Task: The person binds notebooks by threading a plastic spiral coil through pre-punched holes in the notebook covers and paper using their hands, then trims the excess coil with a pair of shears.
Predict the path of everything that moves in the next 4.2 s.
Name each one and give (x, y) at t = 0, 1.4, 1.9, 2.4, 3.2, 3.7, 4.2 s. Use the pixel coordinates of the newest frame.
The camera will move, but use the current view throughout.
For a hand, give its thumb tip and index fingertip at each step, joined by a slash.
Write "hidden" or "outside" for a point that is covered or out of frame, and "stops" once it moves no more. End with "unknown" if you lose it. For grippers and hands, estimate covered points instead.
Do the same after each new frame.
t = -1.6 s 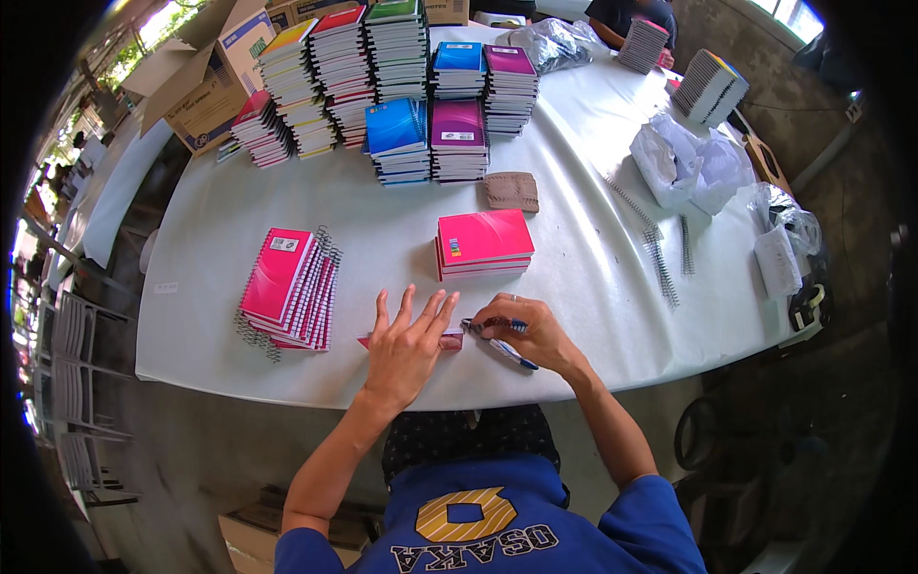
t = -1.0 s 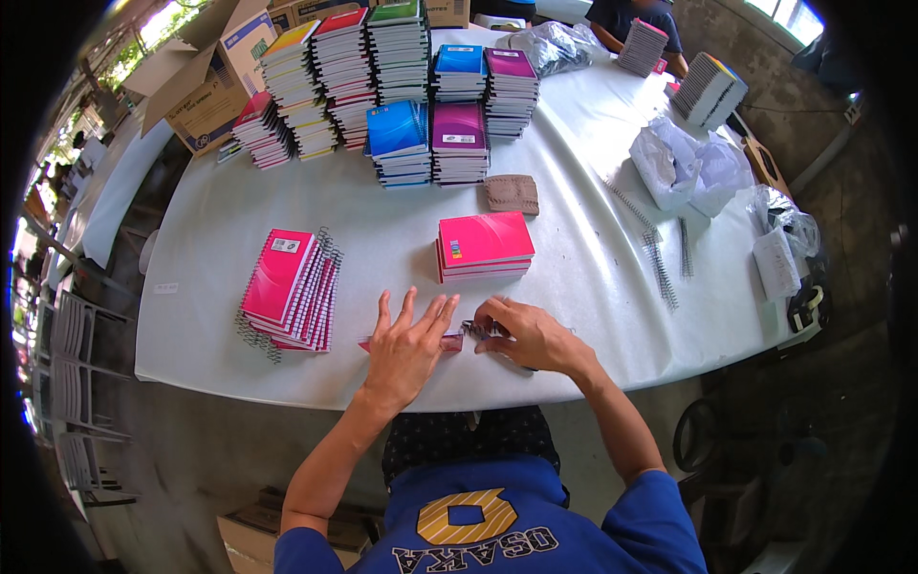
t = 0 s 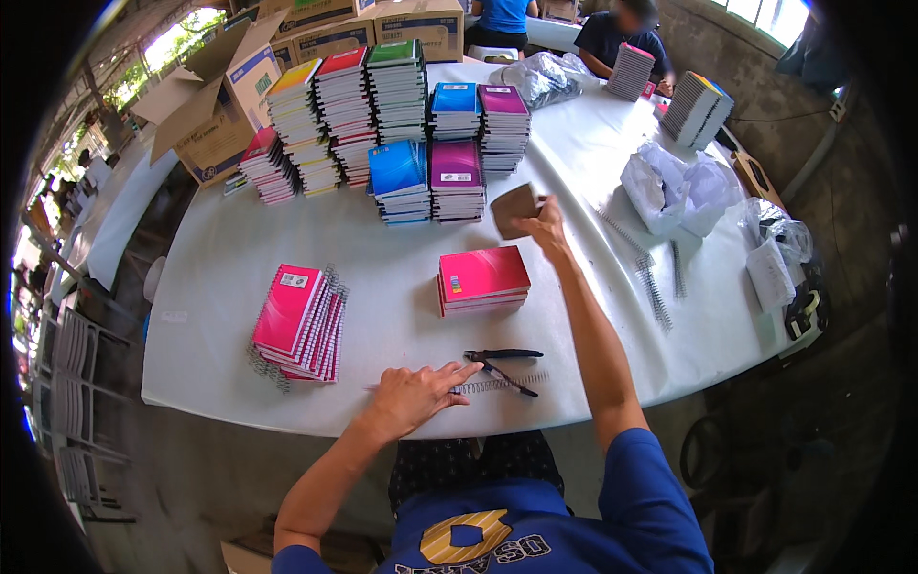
blue-handled cutters: (502, 364) (502, 364) (502, 364) (502, 364) (502, 364) (445, 387) (449, 381)
brown rubbing pad: (515, 211) (461, 348) (451, 337) (456, 317) (548, 315) (592, 313) (592, 313)
pink notebook: (419, 387) (424, 366) (433, 357) (438, 359) (438, 362) (407, 339) (372, 323)
spiral coil: (499, 383) (484, 354) (458, 357) (458, 355) (441, 353) (416, 335) (392, 320)
left hand: (461, 404)/(475, 361) (436, 372)/(426, 301) (432, 362)/(392, 288) (431, 359)/(382, 297) (414, 355)/(424, 325) (406, 368)/(400, 328) (367, 354)/(373, 311)
right hand: (510, 221)/(534, 198) (498, 349)/(468, 342) (474, 344)/(464, 333) (466, 336)/(448, 328) (572, 322)/(576, 291) (450, 408)/(438, 378) (462, 387)/(444, 371)

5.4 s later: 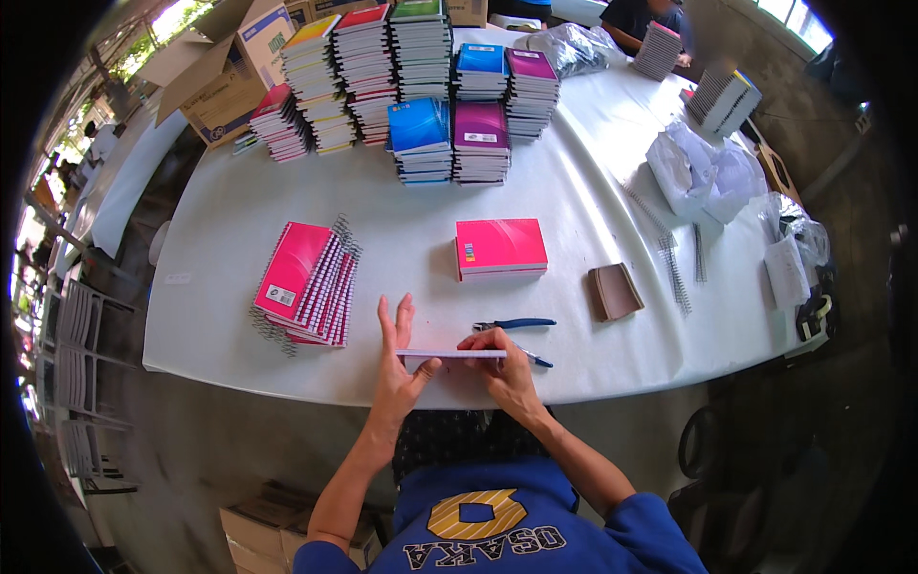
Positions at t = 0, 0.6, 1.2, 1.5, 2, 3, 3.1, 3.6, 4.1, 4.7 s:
brown rubbing pad: (614, 291) (614, 291) (614, 291) (614, 291) (614, 291) (508, 317) (504, 322) (491, 316) (487, 307) (467, 294)
pink notebook: (450, 354) (450, 346) (441, 349) (443, 346) (441, 348) (439, 347) (437, 350) (441, 339) (444, 334) (447, 326)
spiral coil: (674, 276) (688, 289) (602, 280) (536, 331) (549, 340) (511, 330) (524, 359) (516, 336) (491, 336) (466, 324)
left hand: (441, 364)/(382, 293) (490, 350)/(483, 302) (486, 353)/(477, 304) (489, 351)/(483, 303) (492, 352)/(499, 310) (457, 353)/(463, 294) (452, 357)/(465, 300) (467, 348)/(463, 277) (448, 345)/(440, 271) (438, 331)/(394, 258)
right hand: (468, 360)/(474, 350) (665, 243)/(673, 238) (572, 300)/(565, 283) (510, 339)/(501, 327) (509, 345)/(506, 326) (531, 314)/(517, 316) (536, 304)/(517, 311) (517, 324)/(499, 313) (506, 312)/(484, 308) (487, 309)/(481, 304)

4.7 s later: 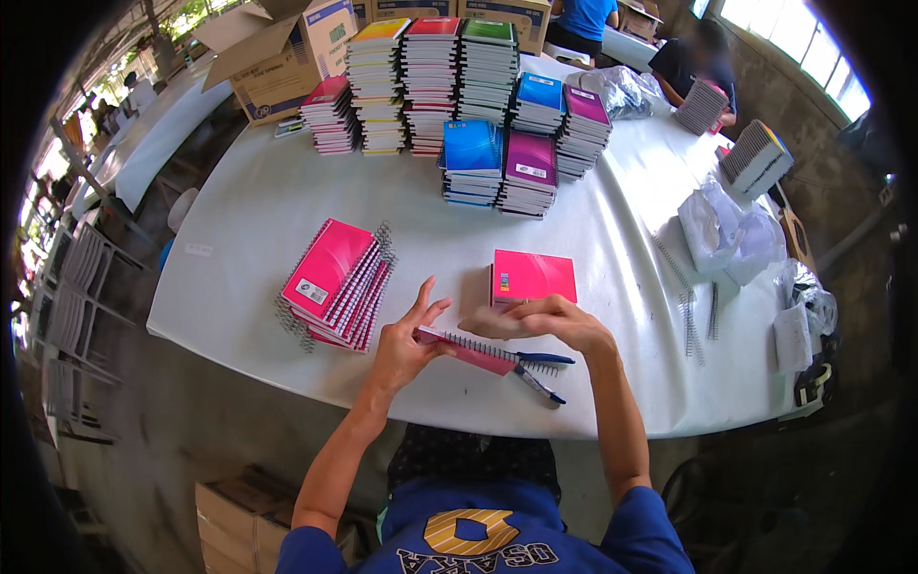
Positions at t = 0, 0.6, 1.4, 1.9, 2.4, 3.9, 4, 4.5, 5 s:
blue-handled cutters: (535, 372) (535, 372) (485, 386) (478, 383) (499, 365) (522, 370) stops
brown rubbing pad: (495, 323) (538, 328) (628, 340) stops
pink notebook: (466, 350) (458, 356) (454, 324) (446, 320) (391, 257) (322, 269) stops
pink notebook: (534, 277) (534, 277) (534, 277) (534, 277) (534, 277) (545, 276) (550, 273) (455, 368) (439, 364)
spiral coil: (488, 352) (477, 356) (461, 322) (453, 322) (411, 263) (352, 272) stops
left hand: (458, 354)/(424, 276) (451, 350)/(440, 294) (449, 358)/(445, 309) (434, 353)/(437, 305) (383, 302)/(398, 254) (426, 295)/(425, 237) (446, 308)/(436, 248) (445, 377)/(391, 307) (478, 369)/(486, 325)
right hand: (509, 340)/(502, 333) (550, 333)/(532, 322) (482, 409)/(478, 374) (476, 408)/(470, 374) (492, 380)/(483, 356) (568, 272)/(578, 277) (575, 273)/(586, 275) (476, 368)/(484, 355) (611, 310)/(622, 292)

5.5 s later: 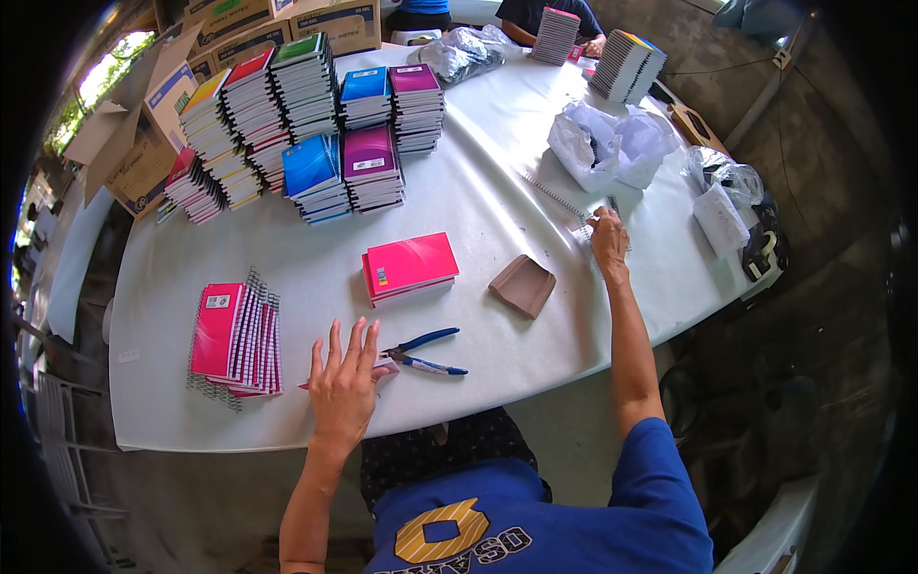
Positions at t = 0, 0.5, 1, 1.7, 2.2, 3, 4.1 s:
brown rubbing pad: (522, 286) (522, 286) (522, 286) (518, 282) (394, 363) (373, 329) (340, 348)
spiral coil: (602, 227) (442, 341) (397, 354) (443, 372) (406, 385) (372, 352) (369, 363)
left hand: (387, 369)/(373, 322) (368, 366)/(371, 317) (381, 363)/(380, 315) (411, 405)/(414, 361) (386, 395)/(365, 326) (365, 366)/(330, 295) (358, 365)/(296, 310)
right hand: (591, 222)/(595, 217) (411, 357)/(395, 344) (418, 359)/(410, 344) (519, 314)/(522, 280) (428, 373)/(397, 356) (395, 338)/(379, 328) (363, 338)/(355, 331)

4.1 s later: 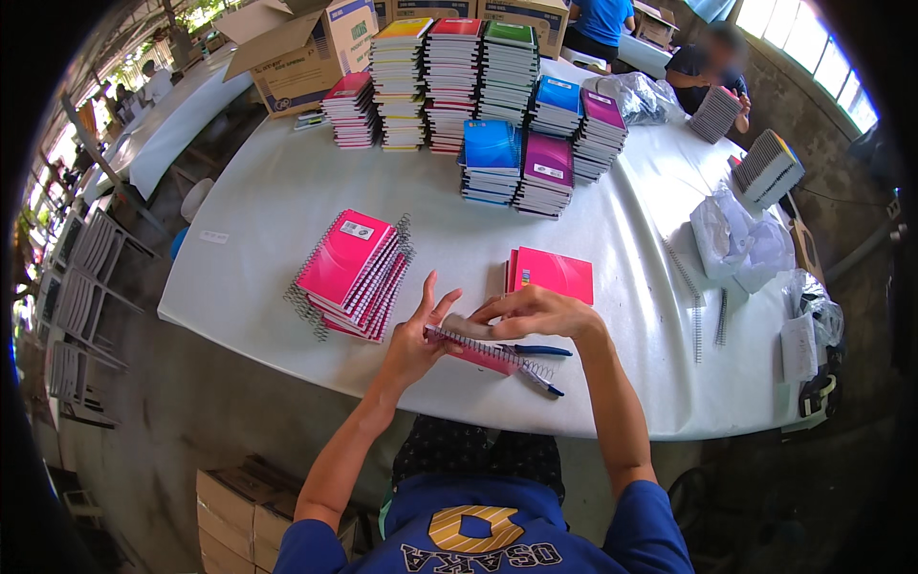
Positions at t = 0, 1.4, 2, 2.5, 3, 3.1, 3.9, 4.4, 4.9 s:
blue-handled cutters: (534, 364) (502, 375) (487, 380) (533, 348) (545, 356) stops
brown rubbing pad: (472, 327) (631, 337) stops
pink notebook: (470, 352) (476, 333) (458, 313) (349, 249) stops
pink notebook: (554, 274) (554, 274) (554, 274) (554, 274) (564, 271) (570, 270) (454, 356) stops
spiral coil: (491, 352) (487, 327) (480, 311) (369, 249) (374, 257) stops
spiral coil: (699, 331) (699, 331) (699, 331) (699, 331) (699, 331) (699, 331) (699, 331) (699, 331) (680, 321)
spiral coil: (686, 272) (686, 272) (686, 272) (686, 272) (686, 272) (686, 272) (686, 272) (686, 272) (666, 283)
left hand: (467, 347)/(429, 272) (468, 347)/(477, 305) (440, 343)/(473, 299) (344, 292)/(361, 239) (445, 328)/(443, 264) (467, 337)/(461, 270) (494, 364)/(501, 313) stops
right hand: (497, 327)/(481, 316) (501, 395)/(501, 358) (487, 397)/(479, 370) (529, 355)/(531, 331) (584, 269)/(597, 277) (588, 271)/(597, 276) (563, 337)/(571, 315) (696, 307)/(707, 299) (657, 310)/(660, 302)

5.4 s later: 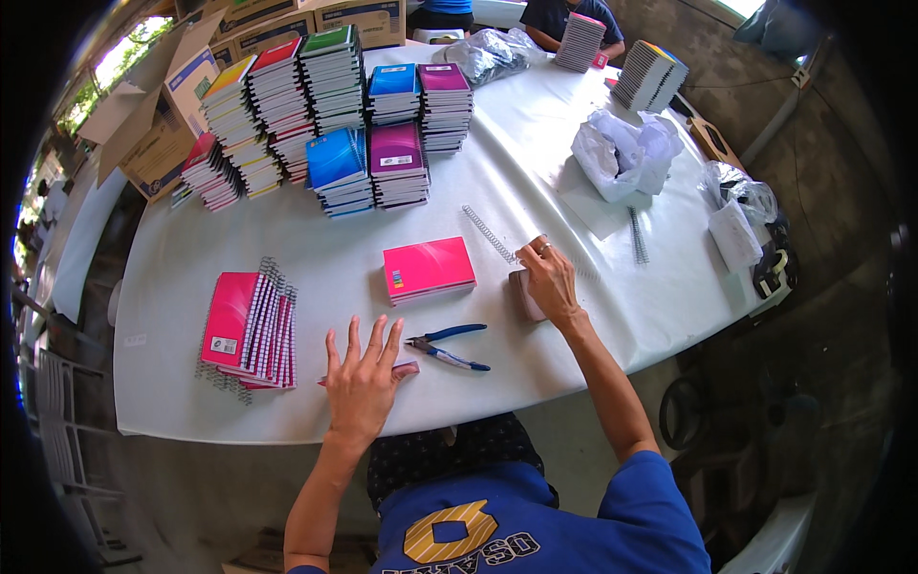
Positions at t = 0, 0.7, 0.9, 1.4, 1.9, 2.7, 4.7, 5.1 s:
brown rubbing pad: (528, 296) (528, 296) (528, 296) (528, 296) (528, 296) (413, 359) (540, 298) (540, 298)
spiral coil: (545, 263) (463, 343) (467, 336) (464, 334) (458, 352) (444, 371) (403, 354) (422, 343)
left hand: (411, 369)/(397, 319) (407, 368)/(398, 318) (405, 367)/(399, 317) (406, 366)/(407, 313) (412, 371)/(415, 330) (382, 384)/(381, 323) (380, 378)/(389, 336) (375, 375)/(385, 334)
right hand: (529, 264)/(519, 257) (432, 351)/(421, 342) (433, 347)/(422, 338) (439, 356)/(432, 341) (431, 357)/(420, 346) (447, 355)/(422, 340) (436, 367)/(430, 334) (401, 364)/(395, 358)

